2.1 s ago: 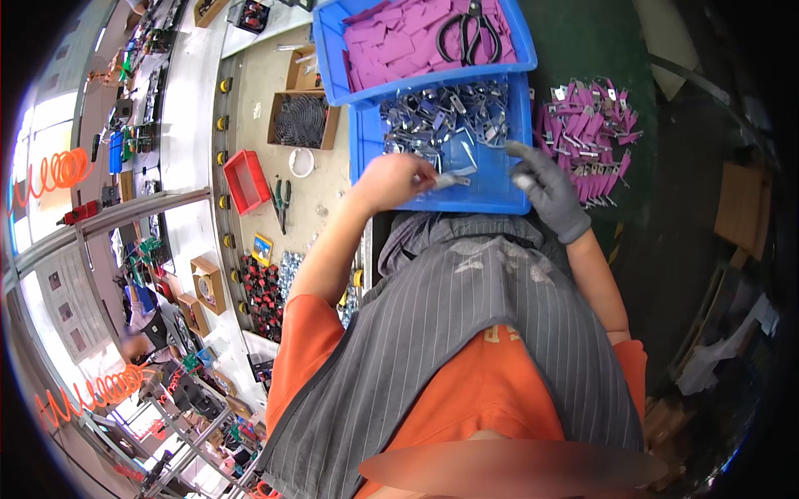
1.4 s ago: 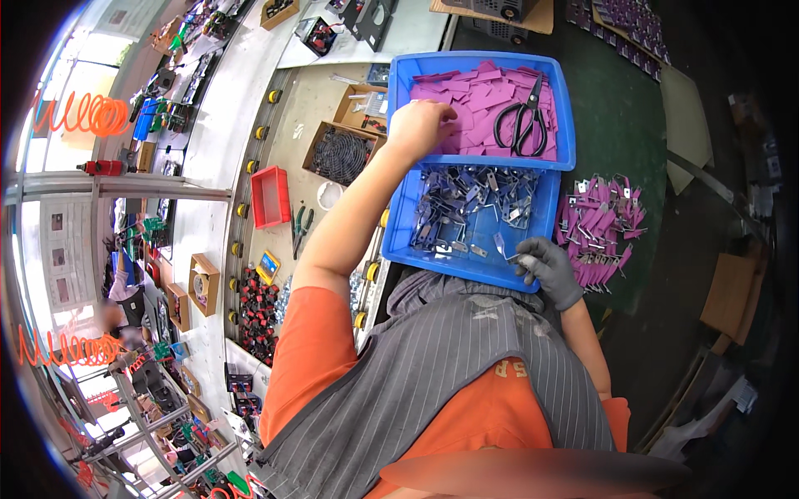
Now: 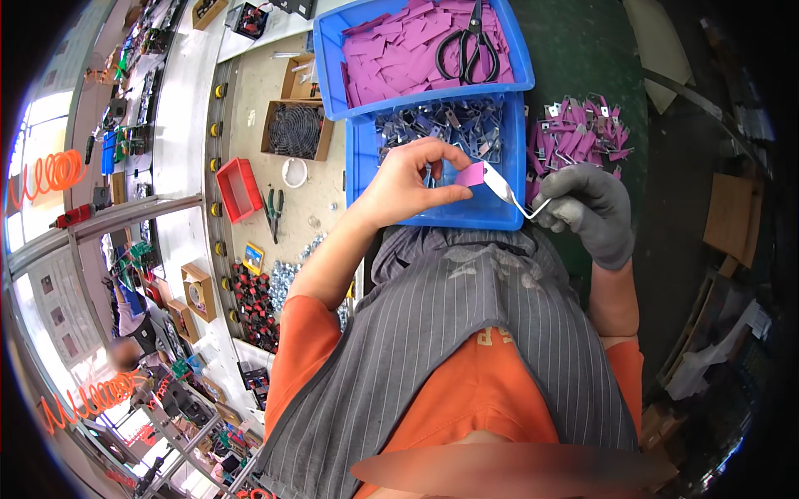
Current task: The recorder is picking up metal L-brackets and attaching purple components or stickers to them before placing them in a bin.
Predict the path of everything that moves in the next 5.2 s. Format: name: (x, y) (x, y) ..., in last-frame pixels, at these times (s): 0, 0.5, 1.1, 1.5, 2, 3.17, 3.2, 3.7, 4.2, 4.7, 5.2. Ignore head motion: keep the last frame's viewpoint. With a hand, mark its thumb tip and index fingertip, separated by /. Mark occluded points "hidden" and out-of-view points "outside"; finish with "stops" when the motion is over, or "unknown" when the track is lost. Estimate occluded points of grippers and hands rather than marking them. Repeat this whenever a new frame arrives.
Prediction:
metal L-bracket: (512, 200) (493, 202) hidden hidden hidden hidden hidden hidden hidden hidden hidden
purple sleeve: (471, 175) (474, 196) hidden hidden hidden hidden hidden hidden hidden hidden hidden
metal L-bracket: hidden hidden hidden hidden (477, 194) (494, 185) (499, 182) (515, 185) (525, 213) (570, 167) hidden
purple sleeve: hidden hidden hidden hidden hidden (447, 124) (454, 130) (474, 153) (492, 205) hidden hidden
left hand: (467, 195)/(466, 168) (469, 216)/(481, 191) (412, 196)/(400, 187) (411, 190)/(397, 179) (433, 155)/(432, 133) (449, 124)/(440, 128) (456, 136)/(445, 139) (475, 163)/(462, 163) (486, 218)/(472, 208) (429, 176)/(429, 167) (420, 185)/(412, 181)
right hand: (566, 205)/(552, 187) (513, 196)/(507, 180) (594, 166)/(598, 151) (525, 184)/(523, 171) (504, 193)/(491, 182) (530, 181)/(519, 164) (538, 181)/(528, 162) (573, 212)/(563, 188) (560, 193)/(543, 177) (573, 172)/(574, 162) (569, 180)/(569, 167)

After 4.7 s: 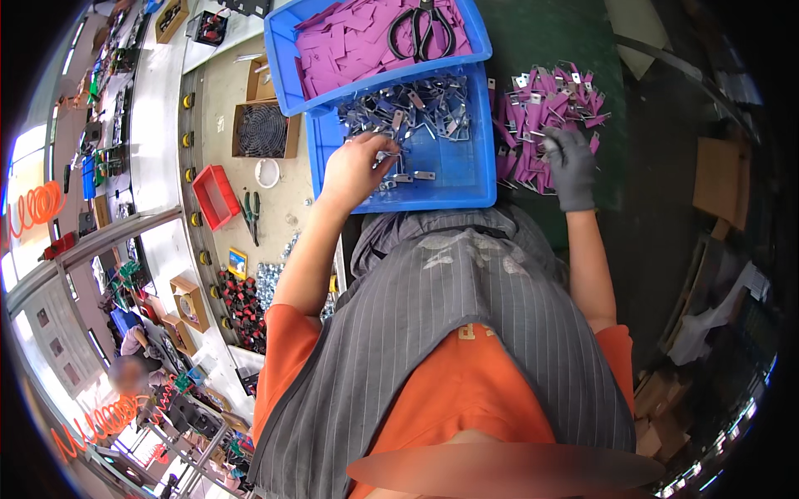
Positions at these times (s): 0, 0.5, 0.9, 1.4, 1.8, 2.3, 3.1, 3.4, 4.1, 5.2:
metal L-bracket: hidden hidden hidden (434, 181) (444, 137) (452, 154) (484, 167) (483, 180) (534, 140) hidden
metal L-bracket: hidden hidden hidden hidden hidden hidden hidden hidden (428, 145) (438, 164)
left hand: (397, 160)/(395, 151) (393, 171)/(384, 167) (404, 166)/(391, 158) (438, 180)/(428, 183) (376, 94)/(377, 87) (326, 36)/(326, 40) (438, 149)/(430, 149) (446, 160)/(436, 151) (418, 174)/(422, 153) (436, 154)/(436, 150)
right hand: (548, 142)/(548, 132) (545, 150)/(542, 137) (510, 157)/(507, 147) (450, 175)/(431, 149) (458, 166)/(452, 142) (467, 152)/(452, 143) (532, 179)/(526, 153) (529, 190)/(526, 160) (544, 147)/(547, 135) (481, 167)/(476, 151)

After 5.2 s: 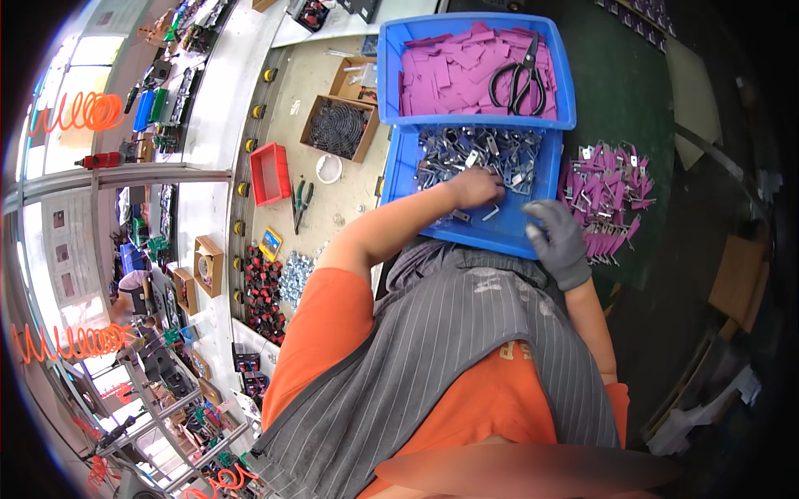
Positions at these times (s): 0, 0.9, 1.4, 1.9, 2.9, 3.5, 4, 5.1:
metal L-bracket: (493, 208) (502, 208) (506, 212) (550, 232) hidden hidden hidden hidden
purple sleeve: hidden hidden (453, 78) (510, 188) hidden hidden hidden hidden
metal L-bracket: hidden hidden hidden hidden hidden (456, 212) (461, 213) (522, 206)
left hand: (494, 199)/(495, 195) (439, 94)/(422, 94) (457, 83)/(458, 77) (503, 190)/(501, 186) (474, 215)/(479, 193) (438, 206)/(435, 194) (456, 207)/(454, 207) (447, 98)/(444, 87)
right hand: (539, 221)/(538, 206) (518, 224)/(513, 217) (531, 217)/(521, 202) (592, 251)/(586, 232) (620, 209)/(622, 202) (638, 240)/(647, 229) (571, 219)/(571, 206) (544, 222)/(537, 212)

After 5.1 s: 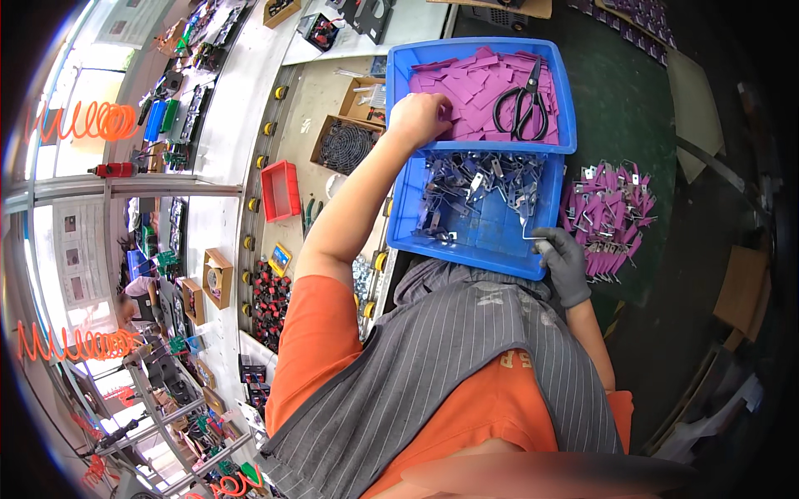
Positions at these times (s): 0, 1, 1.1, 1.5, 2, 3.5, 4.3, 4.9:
metal L-bracket: (524, 228) (540, 257) (542, 260) (537, 262) hidden hidden hidden hidden
purple sleeve: hidden (511, 218) (514, 222) (521, 260) hidden hidden hidden hidden
left hand: (453, 124)/(450, 112) (509, 225)/(509, 212) (513, 231)/(517, 214) (519, 268)/(531, 255) (438, 237)/(430, 224) (461, 173)/(463, 166) (427, 125)/(430, 118) (439, 117)/(437, 112)
right hand: (545, 244)/(539, 234) (571, 281)/(558, 264) (577, 281)/(567, 263) (556, 258)/(550, 245) (642, 237)/(649, 222) (524, 240)/(525, 225) (512, 225)/(510, 223) (503, 181)/(499, 179)

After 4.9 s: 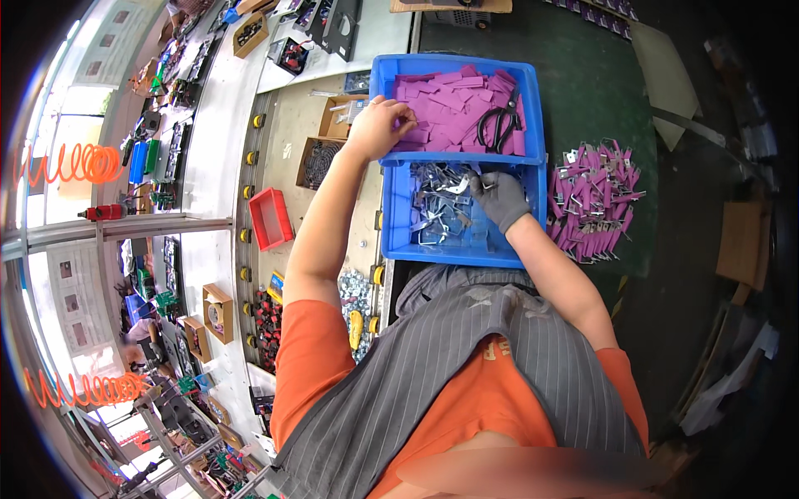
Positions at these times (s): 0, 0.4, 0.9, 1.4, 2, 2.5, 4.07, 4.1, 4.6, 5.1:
metal L-bracket: (478, 182) (490, 184) (504, 181) (491, 199) (508, 227) (516, 248) hidden hidden hidden hidden
purple sleeve: hidden hidden hidden (425, 160) (477, 211) (493, 241) hidden hidden hidden hidden
left hand: (414, 125)/(412, 120) (406, 128)/(402, 124) (431, 141)/(427, 136) (420, 158)/(427, 148) (479, 216)/(469, 213) (491, 249)/(497, 235) (424, 153)/(416, 147) (425, 153)/(415, 147) (430, 150)/(422, 144) (429, 157)/(424, 150)
right hand: (485, 178)/(482, 177) (498, 183)/(490, 174) (511, 177)/(506, 171) (509, 210)/(499, 197) (540, 248)/(535, 220) (533, 245)/(523, 224) (635, 238)/(640, 230) (635, 238)/(640, 229) (483, 212)/(479, 199) (450, 172)/(454, 153)

